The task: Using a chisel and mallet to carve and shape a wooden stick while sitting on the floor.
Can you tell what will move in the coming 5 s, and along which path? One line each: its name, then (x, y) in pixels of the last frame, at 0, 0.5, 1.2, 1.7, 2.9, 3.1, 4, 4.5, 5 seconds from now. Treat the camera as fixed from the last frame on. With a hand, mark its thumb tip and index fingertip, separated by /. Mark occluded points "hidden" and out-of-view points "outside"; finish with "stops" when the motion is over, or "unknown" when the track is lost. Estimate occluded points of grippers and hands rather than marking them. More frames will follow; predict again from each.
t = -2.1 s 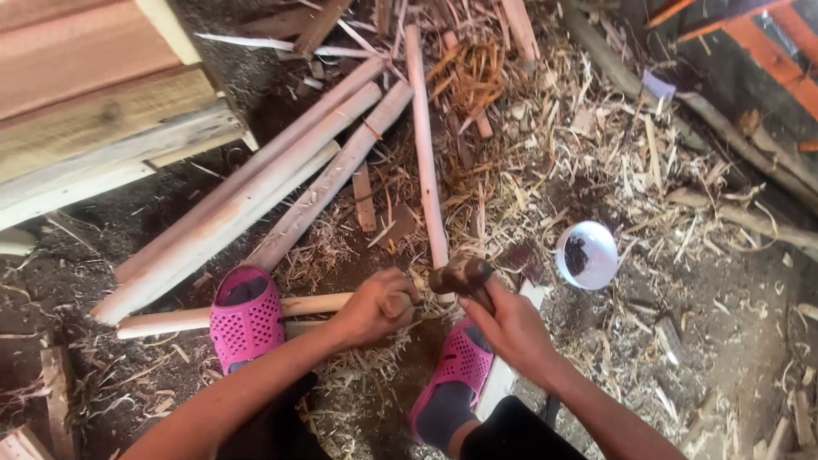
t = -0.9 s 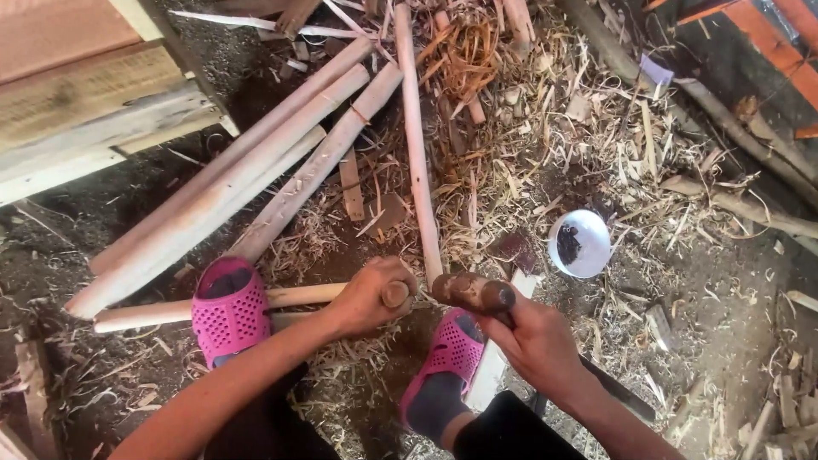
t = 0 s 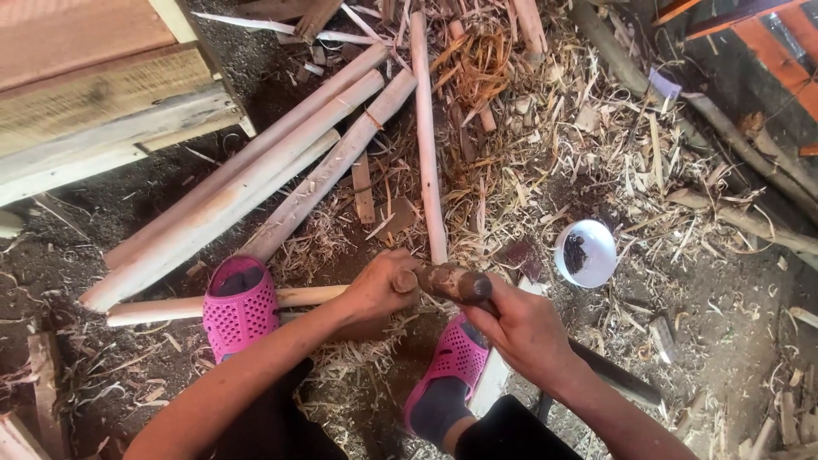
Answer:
dark-handled hammer: (456, 284) (443, 276) (460, 265) (474, 280) (476, 302) (445, 291) (437, 301) (443, 296) (450, 283)
wooden-handled chisel: (404, 281) (405, 276) (399, 274) (403, 284) (412, 291) (408, 292) (406, 302) (409, 293) (402, 286)
left hand: (413, 295)/(419, 283) (415, 296)/(423, 281) (404, 289)/(407, 280) (415, 303)/(417, 287) (413, 303)/(431, 283) (420, 306)/(432, 288) (416, 287)/(428, 277) (419, 312)/(428, 285) (412, 311)/(416, 295)
right hand: (468, 307)/(466, 290) (458, 304)/(462, 281) (468, 296)/(469, 279) (480, 305)/(481, 289) (484, 314)/(486, 295) (462, 316)/(471, 290) (458, 319)/(465, 299) (469, 315)/(468, 300) (472, 303)/(474, 293)

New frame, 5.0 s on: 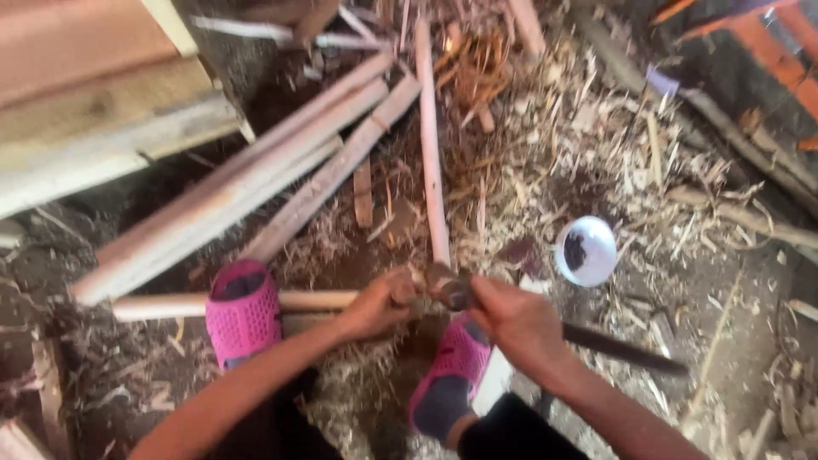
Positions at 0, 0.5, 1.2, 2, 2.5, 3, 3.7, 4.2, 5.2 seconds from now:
dark-handled hammer: (450, 289) (461, 305) (460, 296) (467, 300) (463, 305) (478, 295) (462, 281) (417, 318) (413, 288)
wooden-handled chisel: (403, 293) (378, 255) (346, 293) (353, 276) (346, 284) (408, 258) (395, 288) (396, 297) (403, 312)
left hand: (413, 317)/(417, 301) (397, 272)/(385, 270) (375, 304)/(380, 295) (374, 296)/(377, 282) (371, 306)/(374, 289) (447, 273)/(433, 279) (418, 301)/(415, 293) (420, 306)/(425, 299) (405, 299)/(412, 307)
right hand: (472, 308)/(474, 299) (464, 323)/(468, 318) (459, 313)/(467, 312) (467, 314)/(472, 314) (465, 319)/(471, 320) (479, 319)/(480, 311) (445, 298)/(462, 297) (426, 322)/(418, 303) (412, 312)/(425, 283)

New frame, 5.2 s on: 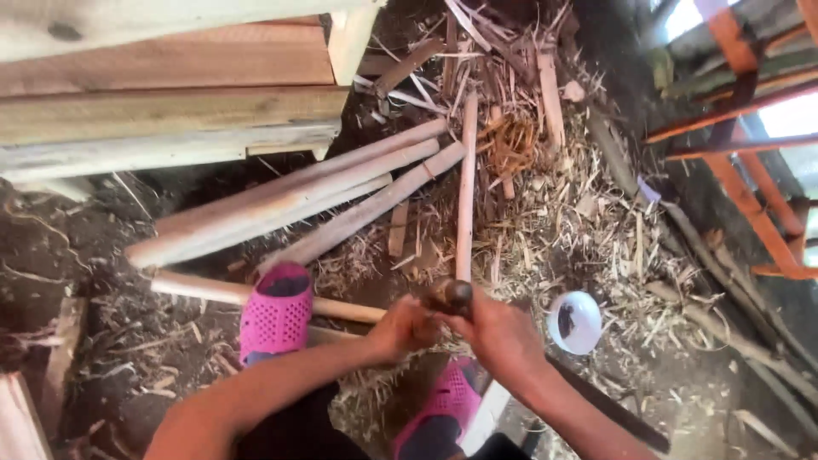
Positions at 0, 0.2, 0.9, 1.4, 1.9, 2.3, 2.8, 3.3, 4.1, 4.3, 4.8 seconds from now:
dark-handled hammer: (450, 298) (476, 309) (456, 314) (453, 307) (466, 292) (464, 296) (487, 344) (469, 364) (472, 358) (469, 359) (473, 346)
wooden-handled chisel: (422, 322) (423, 313) (424, 319) (422, 315) (416, 305) (410, 311) (446, 294) (368, 296) (437, 276) (421, 290) (406, 296)
wooden stick with carved tip: (316, 307) (316, 307) (316, 307) (316, 307) (316, 307) (316, 307) (316, 307) (317, 287) (309, 278) stops
left hand: (425, 311)/(432, 318) (444, 315)/(431, 318) (440, 327)/(453, 306) (438, 334)/(445, 310) (434, 316)/(427, 313) (429, 335)/(419, 323) (449, 312)/(449, 293) (384, 301)/(390, 296) (466, 295)/(448, 283) (446, 305)/(440, 298) (431, 307)/(428, 299)
right hand: (447, 319)/(461, 296) (468, 314)/(481, 301) (479, 324)/(481, 310) (472, 310)/(477, 306) (479, 320)/(484, 285) (476, 312)/(473, 293) (488, 363)/(490, 357) (470, 390)/(472, 378) (468, 384)/(473, 376) (467, 384)/(471, 376) (473, 370)/(476, 362)

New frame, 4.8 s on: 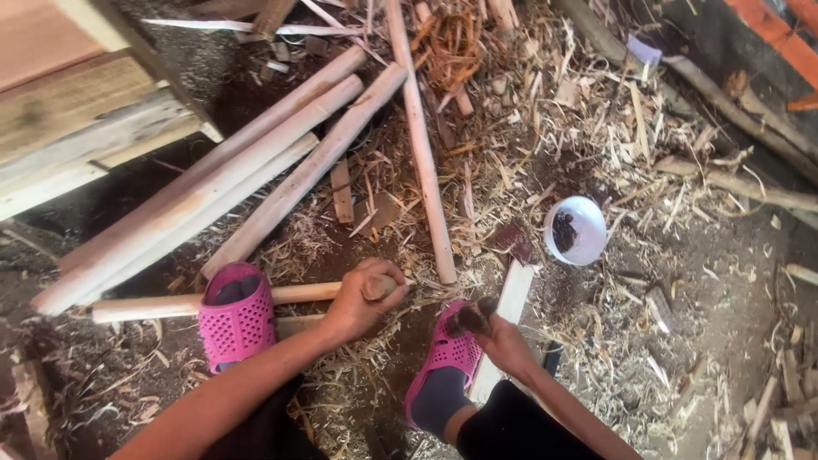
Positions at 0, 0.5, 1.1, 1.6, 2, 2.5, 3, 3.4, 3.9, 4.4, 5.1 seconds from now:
dark-handled hammer: (470, 318) (410, 334) (397, 298) (382, 306) (397, 295) (425, 295) (474, 302) (465, 317) (455, 321) (456, 315) (465, 315)
wooden-handled chisel: (377, 287) (375, 299) (385, 291) (374, 296) (388, 289) (381, 286) (386, 279) (382, 278) (382, 288) (369, 268) (375, 285)
left hand: (405, 294)/(402, 286) (411, 299)/(409, 293) (400, 321)/(409, 282) (403, 311)/(402, 291) (404, 303)/(399, 293) (398, 299)/(395, 279) (409, 289)/(399, 284) (407, 282)/(403, 271) (404, 289)/(403, 282) (363, 271)/(358, 252) (363, 283)/(364, 266)
right hand: (474, 343)/(476, 333) (401, 323)/(419, 311) (415, 304)/(412, 295) (394, 303)/(405, 293) (409, 294)/(407, 277) (446, 307)/(444, 298) (474, 328)/(482, 324) (468, 342)/(472, 334) (462, 345)/(461, 326) (449, 344)/(446, 330) (463, 300)/(450, 316)

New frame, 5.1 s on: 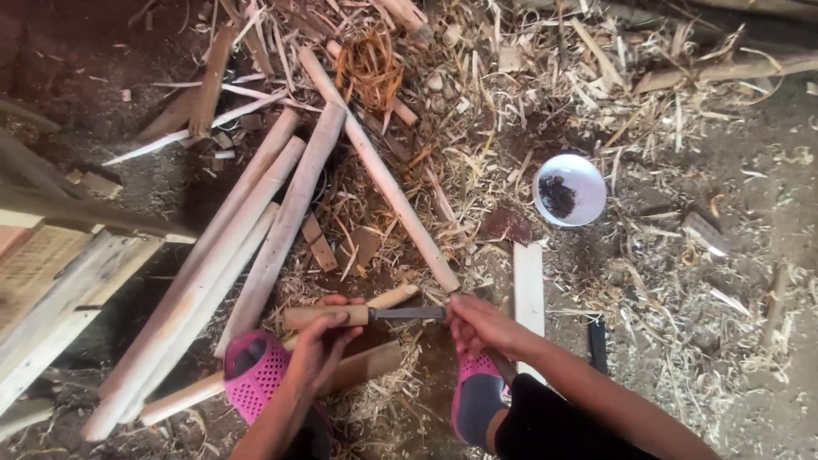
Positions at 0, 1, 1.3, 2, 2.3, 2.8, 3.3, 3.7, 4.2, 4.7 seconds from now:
dark-handled hammer: (463, 314) (460, 305) (454, 303) (482, 299) (452, 293) (410, 344) (364, 350) (363, 350) (363, 332) (385, 328)
wooden-handled chisel: (362, 316) (341, 310) (347, 311) (357, 323) (372, 309) (394, 301) (375, 311) (372, 311) (367, 330) (378, 330)
left hand: (346, 319)/(345, 302) (342, 308)/(335, 299) (359, 306)/(354, 302) (383, 311)/(377, 307) (394, 301)/(384, 294) (405, 300)/(397, 302) (390, 300)/(397, 296) (394, 313)/(396, 298) (366, 314)/(380, 307) (385, 322)/(384, 311)
right hand: (455, 300)/(449, 319) (475, 326)/(483, 323) (467, 332)/(471, 321) (472, 318)/(478, 299) (439, 318)/(439, 303) (388, 370)/(370, 339) (349, 369)/(346, 341) (355, 373)/(365, 342) (364, 353)/(372, 331) (380, 342)/(387, 321)

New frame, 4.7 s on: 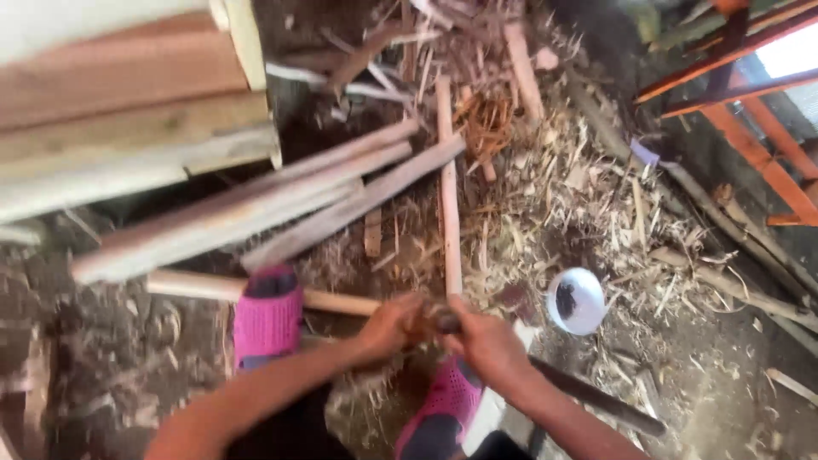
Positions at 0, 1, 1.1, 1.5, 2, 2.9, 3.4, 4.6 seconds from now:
dark-handled hammer: (442, 319) (474, 354) (476, 357) (480, 360) (481, 362) (478, 358) (477, 357) (486, 302)
wooden-handled chisel: (417, 321) (428, 295) (394, 281) (365, 292) (388, 293) (393, 282) (391, 291) (412, 303)
left hand: (426, 316)/(429, 307) (445, 306)/(455, 301) (432, 299)/(435, 299) (396, 310)/(397, 300) (407, 313)/(401, 305) (423, 291)/(414, 292) (414, 300)/(409, 295) (434, 308)/(423, 297)
right hand: (434, 329)/(445, 314) (467, 365)/(469, 351) (469, 367)/(471, 353) (477, 366)/(477, 356) (478, 368)/(476, 359) (474, 362)/(473, 368) (472, 363)/(472, 366) (454, 323)/(465, 294)

